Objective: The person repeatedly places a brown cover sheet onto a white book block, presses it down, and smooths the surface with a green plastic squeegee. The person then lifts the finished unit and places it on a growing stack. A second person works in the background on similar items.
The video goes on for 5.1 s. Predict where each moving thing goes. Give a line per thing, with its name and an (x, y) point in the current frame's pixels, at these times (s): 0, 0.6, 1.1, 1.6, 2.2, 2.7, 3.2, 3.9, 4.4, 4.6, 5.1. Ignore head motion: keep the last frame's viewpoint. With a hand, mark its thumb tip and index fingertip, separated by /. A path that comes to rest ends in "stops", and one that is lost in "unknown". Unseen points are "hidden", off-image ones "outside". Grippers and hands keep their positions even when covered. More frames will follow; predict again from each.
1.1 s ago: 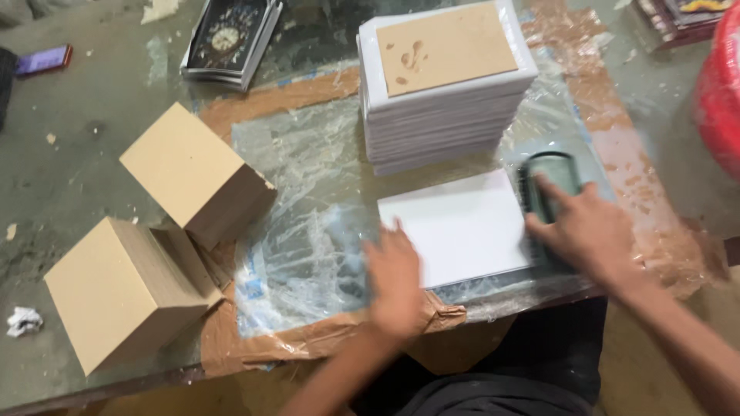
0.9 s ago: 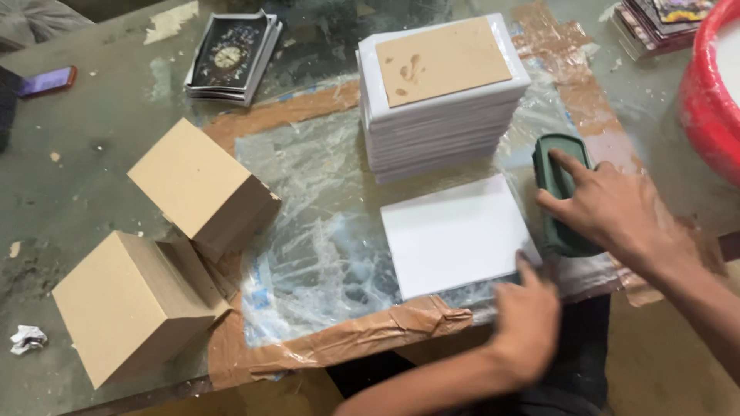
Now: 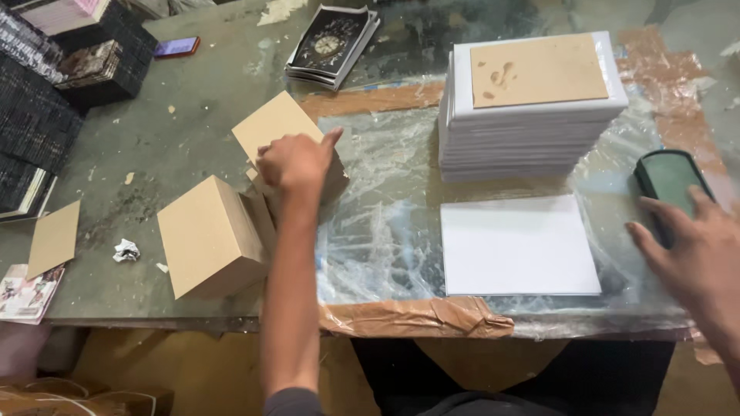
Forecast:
brown cardboard sheet: (279, 135) (479, 143) (540, 232) (539, 229) (543, 231) (537, 225) (542, 231) (537, 232) (531, 234) (526, 233) (518, 234)
left hand: (329, 136)/(288, 147) (395, 218)/(398, 191) (481, 294)/(500, 268) (478, 298)/(497, 268) (471, 235)/(452, 203) (472, 236)/(446, 206) (470, 241)/(445, 227) (450, 230)/(439, 230) (467, 272)/(447, 245) (473, 289)/(451, 256) (464, 299)/(450, 267)

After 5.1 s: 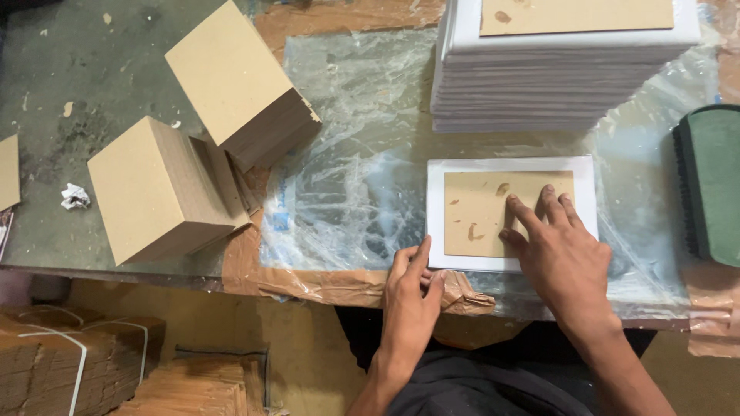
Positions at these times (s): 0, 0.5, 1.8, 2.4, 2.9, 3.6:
left hand: (443, 274)/(430, 237) (440, 269)/(443, 235) (440, 238)/(441, 238) (440, 242)/(434, 246) (450, 247)/(444, 219) (467, 234)/(437, 181)
right hand: (505, 233)/(513, 199) (506, 231)/(514, 196) (510, 223)/(518, 188) (511, 222)/(519, 188) (516, 226)/(523, 186) (507, 232)/(516, 196)

